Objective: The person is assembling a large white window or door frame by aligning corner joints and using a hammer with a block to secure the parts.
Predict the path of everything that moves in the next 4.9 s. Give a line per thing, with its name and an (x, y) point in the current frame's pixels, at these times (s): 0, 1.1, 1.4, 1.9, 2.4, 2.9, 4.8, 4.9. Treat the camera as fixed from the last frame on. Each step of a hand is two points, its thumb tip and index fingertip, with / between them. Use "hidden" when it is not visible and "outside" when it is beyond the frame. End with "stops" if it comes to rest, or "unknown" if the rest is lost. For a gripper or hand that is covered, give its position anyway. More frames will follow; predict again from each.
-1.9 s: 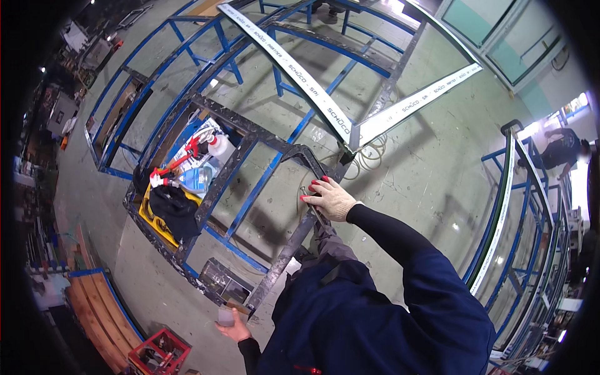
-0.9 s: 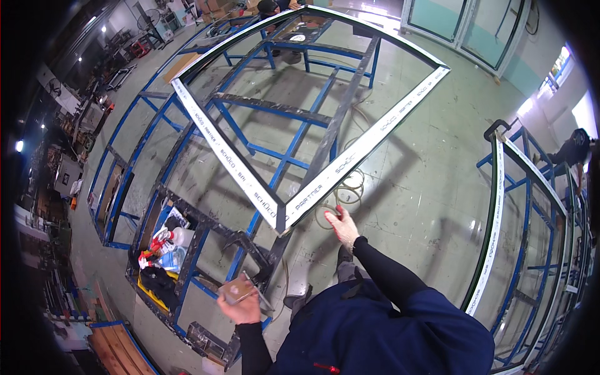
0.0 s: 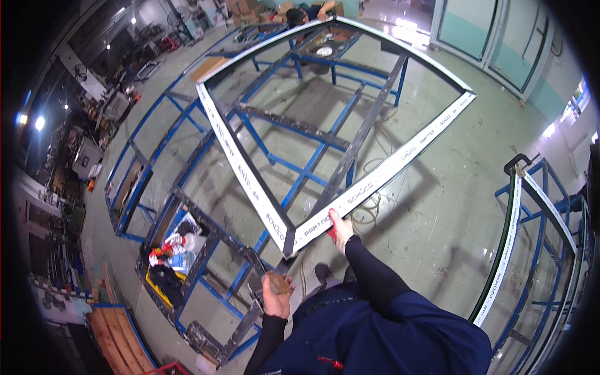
small brown and grey square pad: (278, 283) (289, 270) (289, 269) (279, 248) hidden hidden (282, 249) (283, 247)
left hand: (264, 277)/(273, 273) (288, 268)/(282, 267) (291, 269)/(282, 266) (296, 246)/(274, 243) (295, 251)/(277, 248) (299, 249)/(282, 245) (297, 242)/(280, 240) (297, 243)/(280, 241)
right hand: (330, 211)/(331, 211) (336, 211)/(333, 216) (338, 214)/(334, 222) (337, 215)/(334, 224) (337, 216)/(333, 223) (342, 214)/(338, 221) (337, 218)/(333, 221) (334, 219)/(331, 223)

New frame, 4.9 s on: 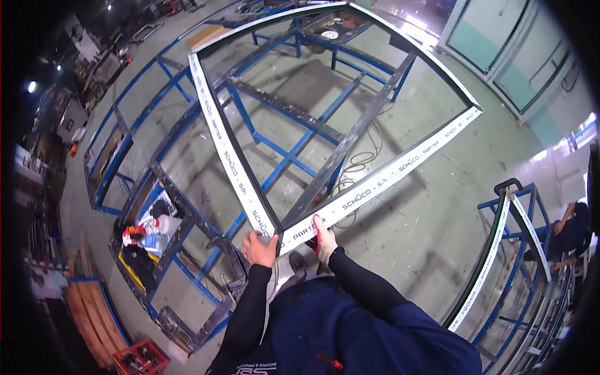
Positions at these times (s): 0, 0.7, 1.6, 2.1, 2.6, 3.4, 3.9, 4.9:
large white-taped window frame: (278, 243) (280, 238) (280, 240) (279, 245) (286, 247) (325, 275) (325, 265) (322, 265)
small brown and grey square pad: (263, 239) (268, 247) hidden hidden hidden (257, 216) (288, 277) (366, 279)
left hand: (278, 236)/(261, 232) (281, 245)/(261, 243) (250, 227)/(251, 236) (239, 173)/(246, 177) (239, 164)/(247, 167) (262, 198)/(264, 201) (269, 253)/(287, 254) (320, 257)/(300, 258)
right hand: (320, 216)/(317, 219) (320, 216)/(316, 222) (320, 216)/(315, 223) (336, 212)/(330, 215) (347, 213)/(341, 218) (380, 231)/(370, 235) (340, 275)/(354, 249) (357, 288)/(368, 272)

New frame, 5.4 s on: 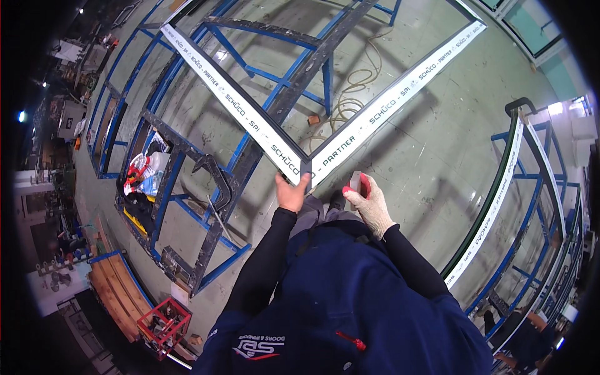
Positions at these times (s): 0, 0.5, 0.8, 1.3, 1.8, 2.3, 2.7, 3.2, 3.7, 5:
small brown and grey square pad: (356, 183) (356, 183) (356, 179) (358, 179) (364, 174) (300, 175) (260, 179) (277, 169) (295, 159) (311, 186)
left hand: (303, 173)/(281, 170) (297, 167)/(265, 156) (301, 174)/(292, 160) (300, 170)/(290, 158) (297, 177)/(303, 186) (292, 183)/(289, 169) (233, 185)/(243, 179) (266, 170)/(279, 165) (280, 158)/(288, 152) (258, 232)/(255, 227)
right hand: (344, 191)/(355, 178) (345, 191)/(357, 177) (343, 188)/(355, 174) (347, 186)/(359, 174) (353, 183)/(359, 170) (294, 193)/(298, 163) (245, 191)/(264, 163) (277, 175)/(290, 149) (305, 153)/(312, 142) (316, 175)/(320, 163)

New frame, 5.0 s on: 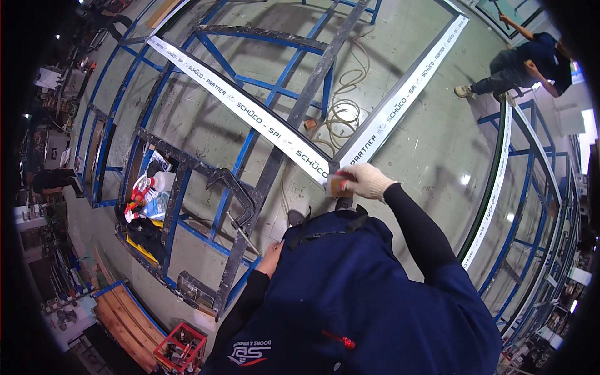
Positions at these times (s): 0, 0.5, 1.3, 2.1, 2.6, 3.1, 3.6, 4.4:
small brown and grey square pad: (340, 187) (405, 198) (381, 263) (367, 252) (370, 247) (384, 203) (337, 169) (344, 169)
left hand: (285, 241)/(279, 237) (302, 245)/(286, 245) (341, 193)/(318, 163) (325, 187)/(319, 160) (319, 168)/(304, 149) (295, 171)/(297, 168) (294, 246)/(293, 242) (283, 287)/(295, 284)
right hand: (346, 175)/(345, 163) (410, 194)/(410, 195) (380, 258)/(383, 260) (371, 247)/(373, 249) (373, 243)/(374, 244) (390, 198)/(389, 191) (343, 168)/(339, 151) (332, 194)/(328, 181)

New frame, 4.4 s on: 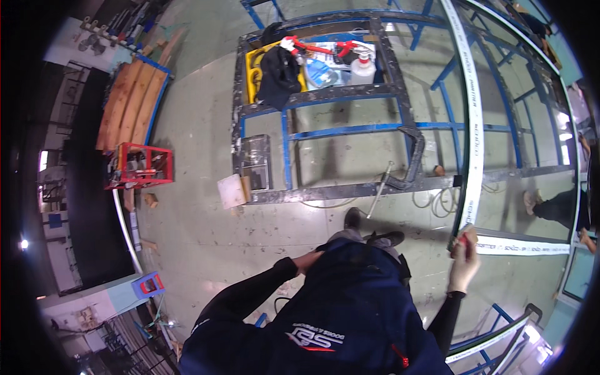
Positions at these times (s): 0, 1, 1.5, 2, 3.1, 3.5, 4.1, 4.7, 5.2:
black metal C-clamp: (414, 157) (403, 139) (431, 242) (449, 288) (426, 262) (372, 220) (363, 210) (396, 213) (417, 259)
translucent white square block: (231, 191) (216, 188) (350, 159) (394, 182) (352, 190) (358, 193) (352, 195) (342, 163) (351, 172)
left hand: (328, 250)/(330, 255) (226, 193)/(208, 188) (322, 163)/(358, 151) (390, 177)/(393, 169) (349, 198)/(353, 184) (347, 200)/(351, 180) (353, 206)/(357, 183) (347, 172)/(341, 148) (352, 182)/(353, 162)
right hand: (460, 243)/(464, 233) (406, 167)/(404, 145) (441, 236)/(444, 223) (457, 288)/(461, 276) (432, 264)/(431, 255) (361, 212)/(372, 203) (358, 202)/(364, 201) (385, 213)/(394, 207) (422, 251)/(426, 250)

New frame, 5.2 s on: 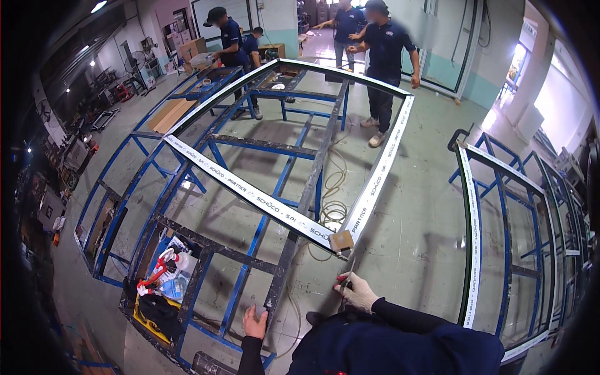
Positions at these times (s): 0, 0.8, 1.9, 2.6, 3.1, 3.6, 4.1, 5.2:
black metal C-clamp: (343, 292) (380, 269) (377, 236) (359, 236) (353, 232) (354, 233) (355, 241) (355, 175)
translucent white square block: (257, 312) (321, 280) (328, 265) hidden hidden hidden hidden hidden
left hand: (267, 314)/(253, 305) (310, 277)/(316, 273) (312, 247)/(321, 248) (326, 243)/(333, 244) (329, 242)/(334, 243) (328, 242)/(333, 243) (327, 241)/(335, 243) (328, 253)/(335, 253)
right hand: (337, 288)/(340, 282) (379, 267)/(380, 255) (376, 237)/(377, 234) (354, 236)/(351, 233) (348, 234)/(345, 228) (350, 238)/(348, 227) (354, 238)/(352, 231) (351, 151)/(349, 152)

